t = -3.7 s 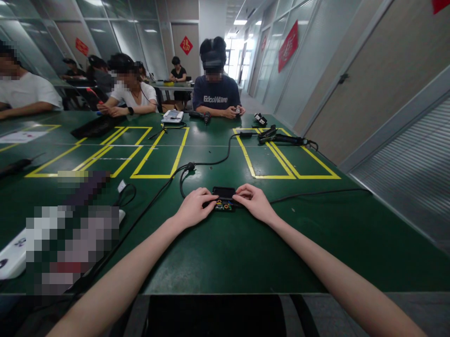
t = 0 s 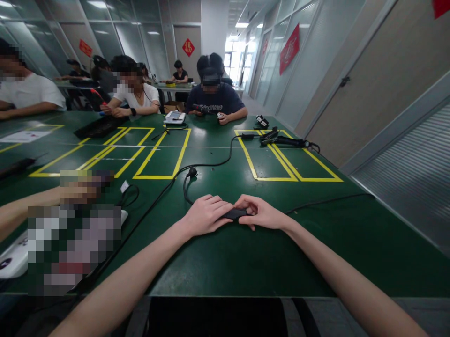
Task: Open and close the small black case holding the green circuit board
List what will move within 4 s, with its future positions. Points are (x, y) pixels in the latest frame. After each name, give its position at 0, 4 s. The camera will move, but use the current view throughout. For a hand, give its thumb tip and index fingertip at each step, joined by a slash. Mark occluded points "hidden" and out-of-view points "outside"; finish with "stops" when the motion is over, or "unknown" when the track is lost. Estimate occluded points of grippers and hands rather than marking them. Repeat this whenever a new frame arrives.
black case lid: (236, 213) (324, 181)
black case base: (236, 218) (326, 186)
right hand: (236, 223)/(235, 212) (317, 182)/(331, 178)

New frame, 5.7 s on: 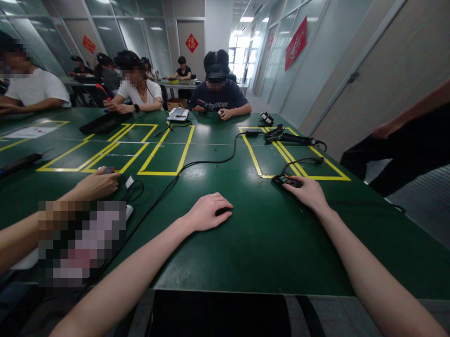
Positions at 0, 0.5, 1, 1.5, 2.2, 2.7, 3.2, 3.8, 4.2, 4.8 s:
black case lid: (281, 180) (225, 213) (233, 198) (231, 193) stops
black case base: (283, 184) (229, 222) (235, 229) (233, 219) (233, 219) (233, 219) (233, 219) (233, 219) (232, 212) (232, 212)
green circuit board with black cable: (292, 183) (235, 218) (234, 212) (231, 211) (231, 205) (230, 203) (231, 200) (233, 211) (231, 207) (231, 207)
left hand: (231, 213)/(234, 211) (235, 230)/(233, 212) (234, 221)/(233, 203) (221, 209)/(224, 207) (222, 205)/(223, 201) (216, 207)/(216, 204) (218, 199)/(216, 204) (220, 209)/(214, 213) (216, 207)/(215, 209) (215, 206)/(217, 206)
right hand: (284, 185)/(288, 180) (236, 226)/(229, 217) (235, 216)/(227, 204) (235, 215)/(230, 207) (245, 206)/(241, 202) (244, 201)/(245, 205) (247, 198)/(246, 204) (247, 203)/(246, 211) (246, 203)/(242, 207) (246, 204)/(241, 209)

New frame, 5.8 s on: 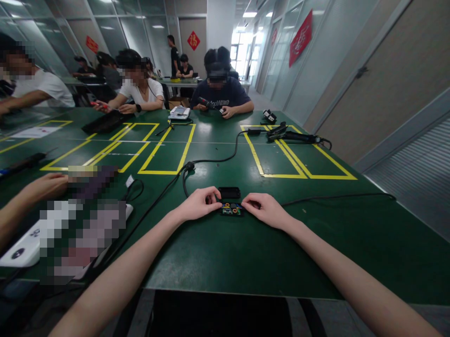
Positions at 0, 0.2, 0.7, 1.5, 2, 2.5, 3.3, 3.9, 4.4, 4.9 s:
black case lid: (229, 192) (229, 192) (231, 193) (231, 194) (232, 196) (232, 200) (232, 204) (231, 205) stops
left hand: (222, 206)/(220, 203) (221, 205)/(220, 201) (221, 201)/(226, 199) (220, 204)/(218, 194) (222, 212)/(224, 189) (223, 213)/(224, 200) (222, 212)/(223, 204) (226, 213)/(223, 205) (230, 214)/(228, 210) (234, 216)/(229, 209)
right hand: (242, 204)/(244, 210) (242, 205)/(243, 209) (241, 200)/(237, 192) (239, 200)/(241, 191) (239, 199)/(241, 192) (241, 204)/(238, 200) (244, 213)/(239, 204) (241, 215)/(237, 205) (236, 214)/(233, 208) (236, 215)/(230, 206)

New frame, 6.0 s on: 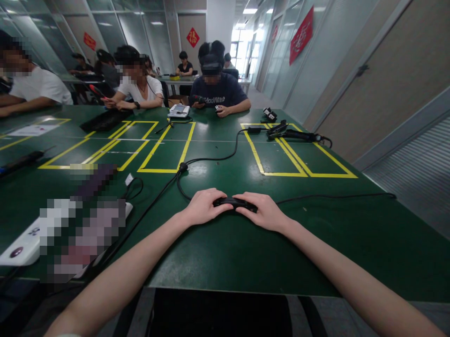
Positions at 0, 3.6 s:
black case lid: (232, 201) (322, 173)
black case base: (233, 207) (324, 178)
right hand: (236, 209)/(230, 200) (318, 177)/(324, 174)

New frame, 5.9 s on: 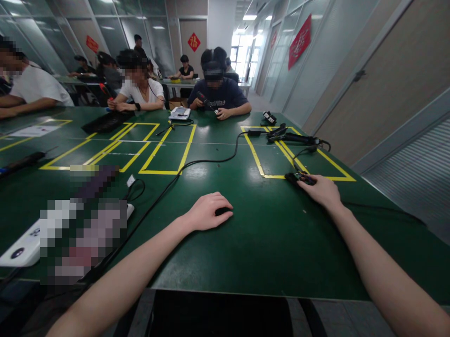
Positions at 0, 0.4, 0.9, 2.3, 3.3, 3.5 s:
black case lid: (292, 177) (222, 208) (225, 211) (229, 194) stops
black case base: (295, 182) (226, 216) (233, 227) (232, 219) stops
green circuit board with black cable: (304, 178) (235, 210) (234, 210) (230, 207) (231, 204) (230, 203)
left hand: (232, 214)/(233, 212) (235, 219)/(235, 205) (231, 223)/(234, 204) (221, 207)/(221, 204) (222, 203)/(222, 199) (223, 203)/(221, 198)
right hand: (292, 182)/(297, 178) (239, 216)/(232, 207) (237, 215)/(230, 207) (234, 213)/(228, 203) (242, 204)/(239, 198) (246, 205)/(246, 205)

